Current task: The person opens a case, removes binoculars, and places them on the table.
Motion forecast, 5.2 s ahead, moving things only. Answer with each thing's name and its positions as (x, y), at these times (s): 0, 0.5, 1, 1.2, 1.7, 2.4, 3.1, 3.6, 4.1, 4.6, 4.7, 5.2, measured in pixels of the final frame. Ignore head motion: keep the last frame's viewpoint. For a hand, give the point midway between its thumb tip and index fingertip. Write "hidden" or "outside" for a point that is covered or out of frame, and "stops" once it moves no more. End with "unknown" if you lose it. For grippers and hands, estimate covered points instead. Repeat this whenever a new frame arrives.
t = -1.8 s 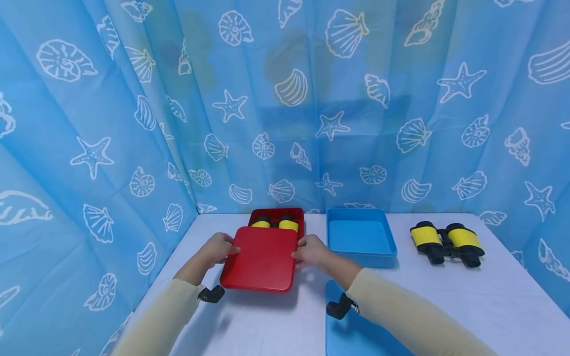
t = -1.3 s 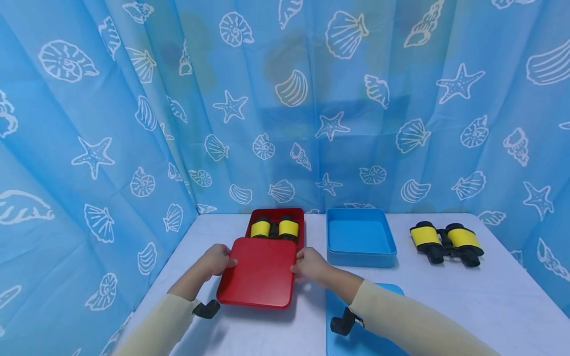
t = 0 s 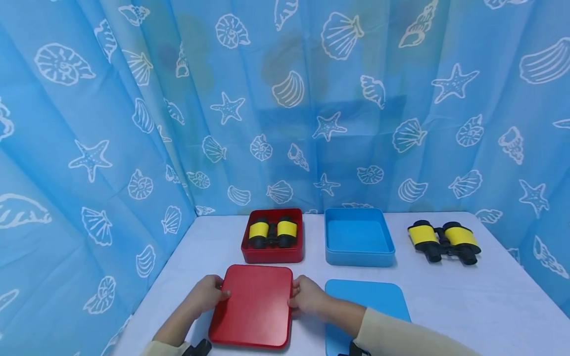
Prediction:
left hand: (233, 287) (233, 294) (233, 295) (233, 296) (234, 295) (251, 243) (261, 235) stops
right hand: (291, 292) (292, 298) (294, 300) (294, 301) (297, 301) (292, 255) (283, 231) (280, 233) stops

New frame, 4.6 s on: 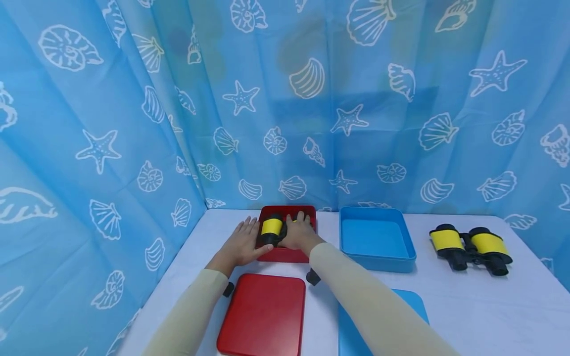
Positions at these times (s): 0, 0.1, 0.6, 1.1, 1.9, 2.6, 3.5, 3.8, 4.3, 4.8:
yellow and black binoculars: (283, 229) (283, 228) (284, 227) (283, 224) (296, 224) (323, 230) (359, 233) (371, 238) (398, 255) (423, 272)
right hand: (289, 228) (289, 229) (290, 228) (290, 227) (301, 224) (326, 229) (360, 232) (371, 236) (397, 251) (419, 267)

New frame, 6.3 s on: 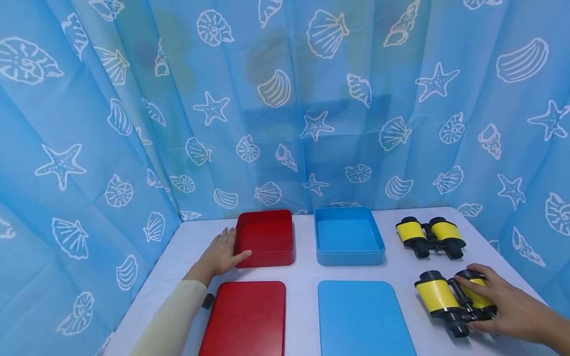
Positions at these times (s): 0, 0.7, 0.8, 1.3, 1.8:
yellow and black binoculars: (460, 299) (472, 308) stops
right hand: (454, 295) (466, 304) stops

